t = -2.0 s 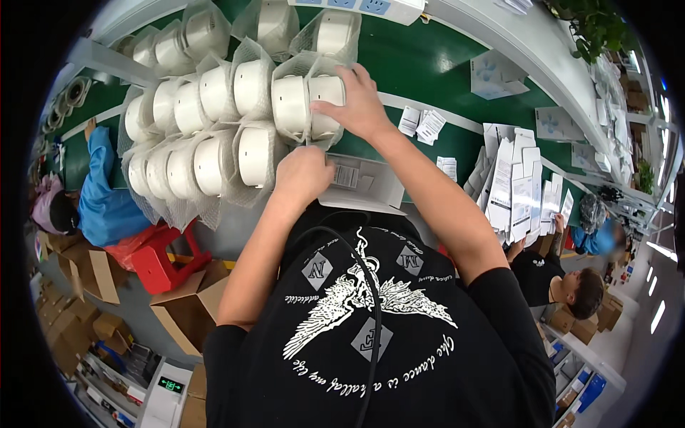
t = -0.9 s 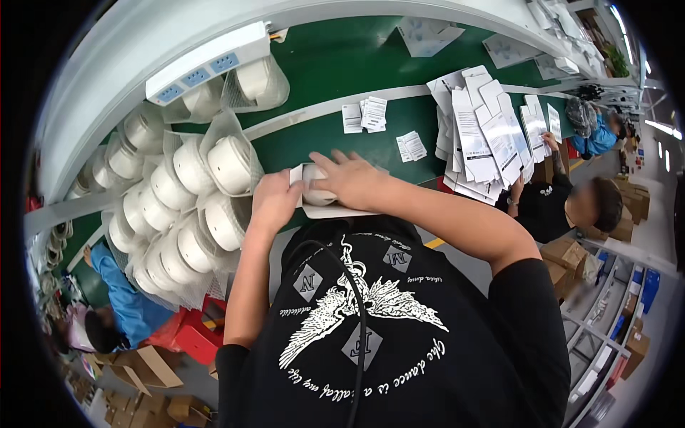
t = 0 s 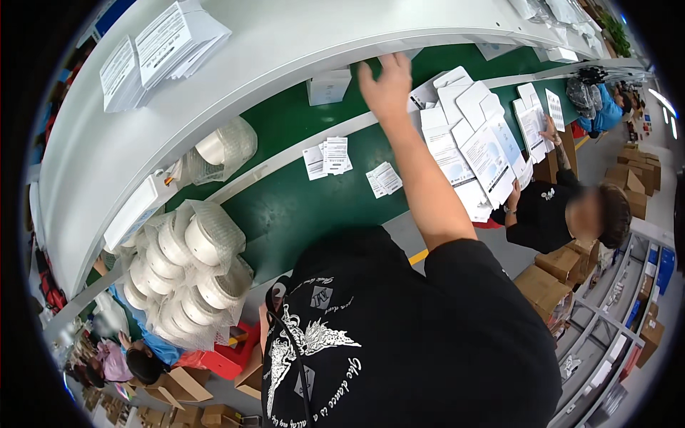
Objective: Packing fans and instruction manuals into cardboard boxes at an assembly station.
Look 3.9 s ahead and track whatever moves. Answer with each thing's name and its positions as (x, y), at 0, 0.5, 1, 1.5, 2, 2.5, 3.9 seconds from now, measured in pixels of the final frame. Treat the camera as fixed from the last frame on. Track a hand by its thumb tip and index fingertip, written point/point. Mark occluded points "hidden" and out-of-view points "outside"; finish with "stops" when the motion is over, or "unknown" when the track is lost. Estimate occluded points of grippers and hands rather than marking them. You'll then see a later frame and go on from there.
white and blue fan box: (490, 160) (495, 158) (488, 147) (329, 278) (276, 244) (289, 256) (313, 264)
left hand: (281, 290)/(275, 283) (276, 269)/(272, 258) (279, 254)/(275, 242) (293, 243)/(287, 225) (266, 275)/(258, 265) (293, 276)/(234, 245) (314, 272)/(285, 256)
right hand: (362, 68)/(369, 52) (460, 161)/(480, 141) (508, 143)/(509, 123) (329, 241)/(295, 250) (307, 191)/(317, 175) (275, 258)/(290, 251) (322, 233)/(313, 225)

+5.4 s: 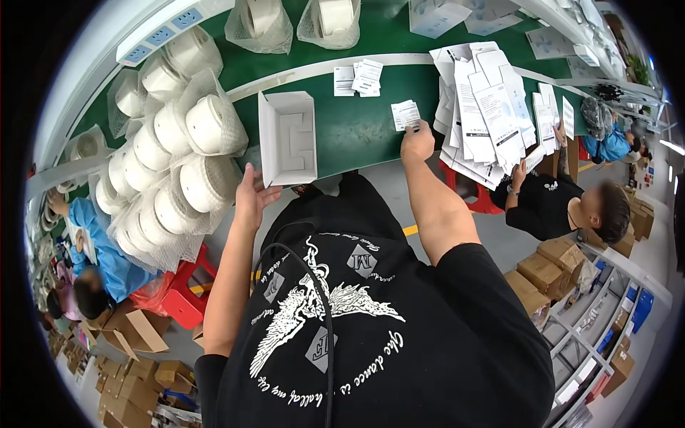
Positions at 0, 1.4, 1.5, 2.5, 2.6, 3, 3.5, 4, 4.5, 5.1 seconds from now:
white and blue fan box: (288, 139) (294, 151) (299, 147) (327, 150) (325, 150) (321, 144) (315, 160) (403, 15) outside outside
bubble-wrapped white fan: (330, 19) (330, 19) (330, 19) (366, 22) (366, 25) (397, 43) (320, 143) (424, 20) hidden hidden
small printed card: (406, 114) (406, 93) stops
white and blue fan box: hidden hidden hidden hidden hidden hidden (498, 106) (498, 106) (505, 91) (498, 97)
left hand: (254, 165)/(271, 169) (264, 119)/(256, 113) (265, 119)/(256, 114) (286, 152)/(272, 148) (287, 153)/(273, 155) (288, 149)/(277, 156) (279, 136)/(273, 141) (281, 208)/(275, 203) (273, 246)/(269, 243) (315, 143)/(315, 128)
right hand: (411, 126)/(419, 119) (407, 93)/(416, 92) (410, 94)/(418, 93) (349, 9)/outside (350, 8)/outside (402, 45)/(429, 11) (322, 154)/(289, 133) (420, 25)/(418, 4) (483, 69)/(501, 63) (516, 109)/(511, 90)

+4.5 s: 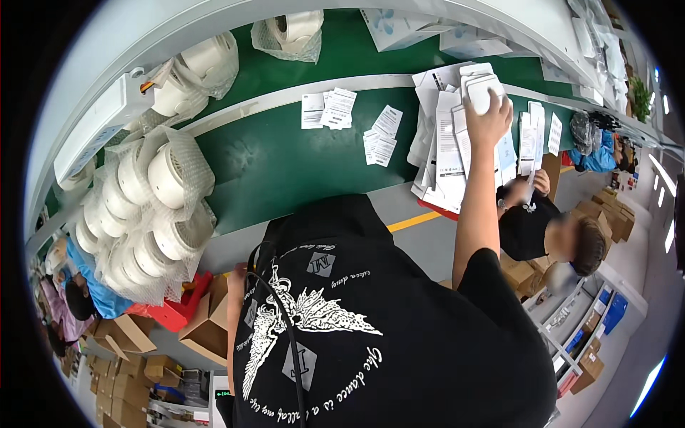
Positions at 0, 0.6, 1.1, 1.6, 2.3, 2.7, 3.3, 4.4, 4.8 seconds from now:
white and blue fan box: (487, 120) (476, 133) (289, 141) (248, 181) (267, 183) (270, 199) (260, 176) (292, 166) (280, 211)
small printed cards: hidden hidden hidden hidden hidden (369, 146) (369, 146) (310, 161) (311, 165)
left hand: (247, 263)/(244, 260) (276, 198)/(275, 182) (242, 180)/(233, 176) (225, 195)/(175, 166) (247, 221)/(227, 186) (273, 202)/(258, 169) (249, 170)/(219, 127) (266, 195)/(281, 197) (231, 200)/(229, 178)
right hand: (466, 97)/(487, 91) (494, 155)/(491, 134) (333, 123)/(354, 102) (254, 163)/(262, 151) (325, 167)/(319, 150) (304, 172)/(306, 164) (320, 112)/(332, 93) (329, 166)/(328, 158) (328, 170)/(325, 156)

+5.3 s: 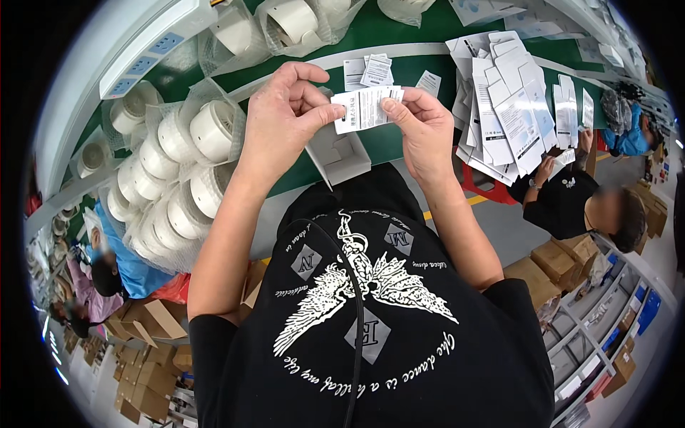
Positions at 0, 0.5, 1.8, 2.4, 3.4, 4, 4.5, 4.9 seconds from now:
bubble-wrapped white fan: (407, 9) (407, 9) (460, 18) (475, 174) (456, 153) (449, 159) (490, 137) (335, 163)
small instruction leaflet: hidden hidden hidden hidden hidden (352, 59) (339, 154) hidden
left hand: (336, 107)/(326, 80) (354, 115)/(345, 111) (289, 131)/(287, 138) (355, 75)/(350, 69) (361, 56)/(360, 52) (355, 58)/(354, 52) (315, 132)/(311, 114) (305, 136)/(304, 136)
right hand: (388, 103)/(387, 91) (387, 101)/(384, 95) (463, 17)/(498, 6) (485, 187)/(525, 175) (452, 171)/(484, 153) (447, 176)/(479, 155) (495, 159)/(543, 143) (363, 178)/(339, 131)

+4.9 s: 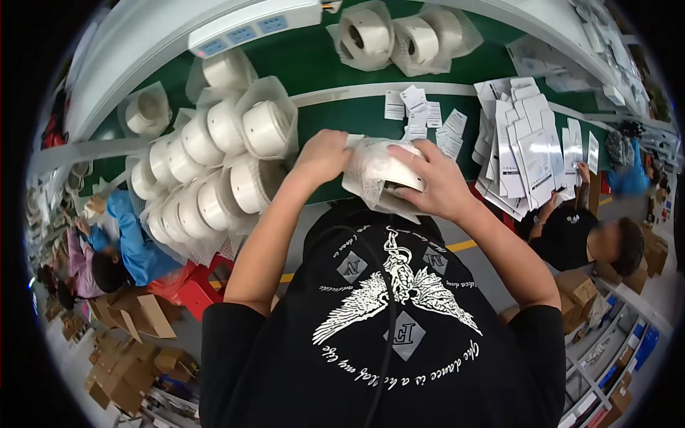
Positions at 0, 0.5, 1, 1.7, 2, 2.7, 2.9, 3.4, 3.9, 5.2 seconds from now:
white and blue fan box: (364, 177) (436, 137) (524, 66) hidden hidden hidden hidden hidden hidden hidden
bubble-wrapped white fan: (385, 173) (449, 132) hidden hidden hidden hidden hidden hidden hidden hidden
three bubble-wrapped white fans: (409, 40) (409, 40) (409, 40) (434, 45) (413, 54) (250, 205) (144, 216) outside outside outside
white and blue fan box: hidden hidden hidden hidden hidden hidden hidden hidden outside (565, 159)
left hand: (347, 153)/(344, 153) (313, 176)/(318, 178) (338, 196)/(332, 189) (350, 30)/(352, 32) (368, 42)/(378, 41) (176, 286)/(174, 233) (98, 303)/(93, 239) unknown
right hand: (400, 195)/(387, 149) (459, 149)/(444, 115) (530, 57)/(533, 48) (504, 39)/(509, 27) (461, 32)/(444, 33) (348, 257)/(347, 104) (235, 257)/(211, 52) unknown

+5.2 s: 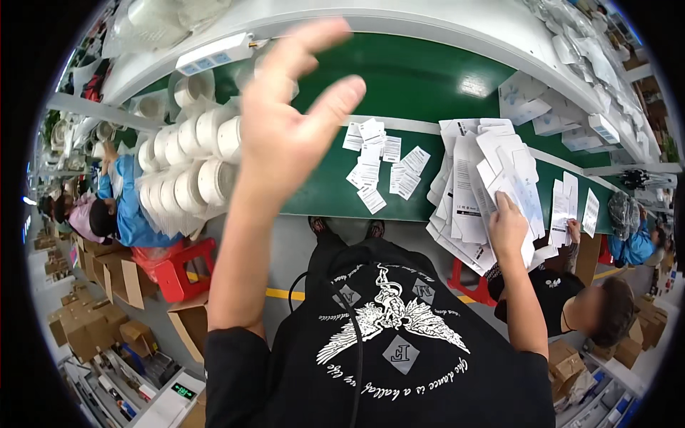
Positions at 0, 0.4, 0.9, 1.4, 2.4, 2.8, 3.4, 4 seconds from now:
white and blue fan box: (514, 184) (500, 139) (296, 136) (269, 170) (292, 179) (317, 199) (316, 187) (294, 187)
left hand: (347, 98)/(361, 47) (437, 145)/(441, 128) (285, 160)/(283, 155) (267, 180)/(258, 164) (291, 207)/(286, 171) (318, 207)/(311, 180) (306, 180)/(286, 153) (303, 187)/(317, 185)
right hand: (495, 209)/(500, 190) (496, 163)/(500, 145) (357, 133)/(385, 103) (350, 154)/(354, 149) (364, 159)/(364, 153) (351, 181)/(351, 183) (371, 159)/(377, 152) (381, 153)/(387, 153)

